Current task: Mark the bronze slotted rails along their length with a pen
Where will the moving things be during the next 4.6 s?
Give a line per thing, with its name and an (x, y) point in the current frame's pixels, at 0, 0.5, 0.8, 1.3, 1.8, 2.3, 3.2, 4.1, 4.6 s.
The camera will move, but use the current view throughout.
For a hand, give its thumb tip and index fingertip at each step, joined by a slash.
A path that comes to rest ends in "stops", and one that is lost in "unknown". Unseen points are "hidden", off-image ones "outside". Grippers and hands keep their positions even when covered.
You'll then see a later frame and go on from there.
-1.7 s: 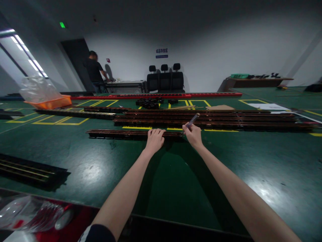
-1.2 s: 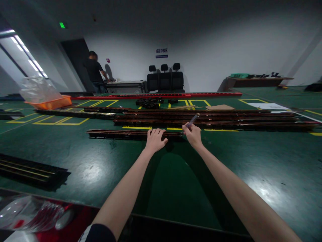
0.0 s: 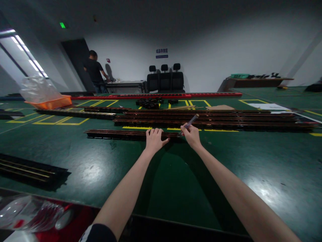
bronze slotted rail bundle: (134, 135) (134, 135) (134, 135) (134, 135) (134, 135) (134, 135) (136, 135) (148, 135) (155, 136)
gray marking pen: (189, 124) (191, 123) (191, 123) (191, 123) (192, 122) (192, 125) (176, 139) stops
left hand: (170, 137)/(163, 133) (168, 137)/(164, 133) (168, 137)/(164, 132) (168, 137)/(164, 132) (168, 137)/(164, 132) (169, 137)/(164, 132) (166, 135)/(167, 132) (162, 136)/(165, 131) (163, 136)/(165, 130)
right hand: (181, 125)/(181, 131) (183, 124)/(183, 130) (182, 124)/(183, 130) (182, 124)/(183, 130) (183, 125)/(184, 131) (184, 124)/(183, 129) (174, 137)/(174, 134) stops

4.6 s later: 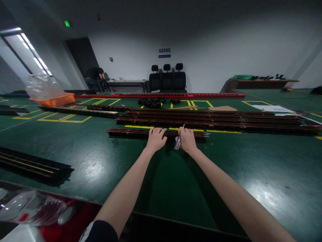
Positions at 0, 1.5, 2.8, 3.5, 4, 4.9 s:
bronze slotted rail bundle: (157, 135) (175, 136) (189, 136) (201, 138) (204, 138) (212, 140)

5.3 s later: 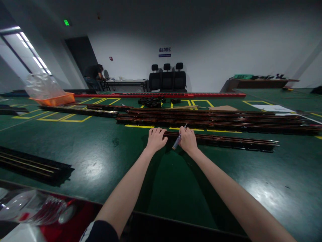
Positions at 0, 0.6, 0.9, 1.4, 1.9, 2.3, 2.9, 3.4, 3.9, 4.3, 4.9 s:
gray marking pen: (179, 139) (179, 139) (178, 140) (178, 141) (178, 141) (178, 141) (178, 141) (179, 139) (193, 131) (202, 123) (193, 115)
left hand: (166, 136)/(166, 131) (166, 136)/(166, 131) (166, 136)/(166, 131) (166, 136)/(167, 131) (166, 136)/(167, 131) (166, 136)/(167, 131) (166, 136)/(167, 131) (164, 132)/(165, 130) (153, 129)/(157, 131) stops
right hand: (182, 137)/(179, 134) (181, 136)/(179, 133) (181, 137)/(178, 134) (181, 137)/(177, 134) (181, 137)/(177, 134) (181, 137)/(177, 134) (181, 137)/(177, 134) (181, 135)/(178, 134) (187, 124)/(184, 124) (192, 122)/(185, 129) (183, 117)/(181, 123)

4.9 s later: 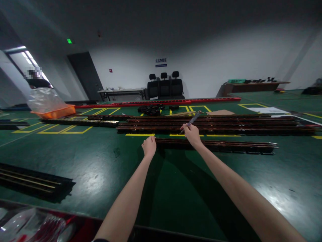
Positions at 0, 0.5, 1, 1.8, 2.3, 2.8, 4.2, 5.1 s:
gray marking pen: (192, 122) (170, 125) (171, 127) (170, 128) (171, 127) (171, 127) (179, 125) (179, 125)
right hand: (183, 123)/(181, 130) (163, 126)/(165, 130) (163, 128)/(164, 131) (162, 128)/(164, 133) (164, 127)/(166, 132) (164, 127)/(165, 132) (172, 126)/(174, 131) (173, 125)/(174, 131)

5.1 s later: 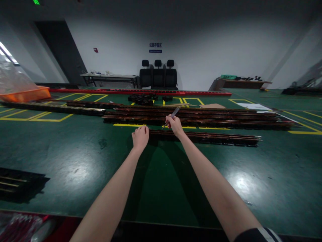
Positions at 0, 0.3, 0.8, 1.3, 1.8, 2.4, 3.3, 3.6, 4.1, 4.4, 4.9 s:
gray marking pen: (173, 116) (172, 115) (172, 116) (172, 116) (171, 117) (174, 116) (179, 116) stops
left hand: (146, 127)/(149, 130) (154, 129)/(156, 130) (156, 129)/(156, 131) (156, 129)/(156, 131) (152, 128)/(152, 131) stops
right hand: (165, 116)/(167, 122) (165, 116)/(167, 122) (164, 116)/(166, 122) (164, 117)/(166, 122) (162, 119)/(164, 124) (166, 118)/(167, 123) (172, 118)/(172, 123) stops

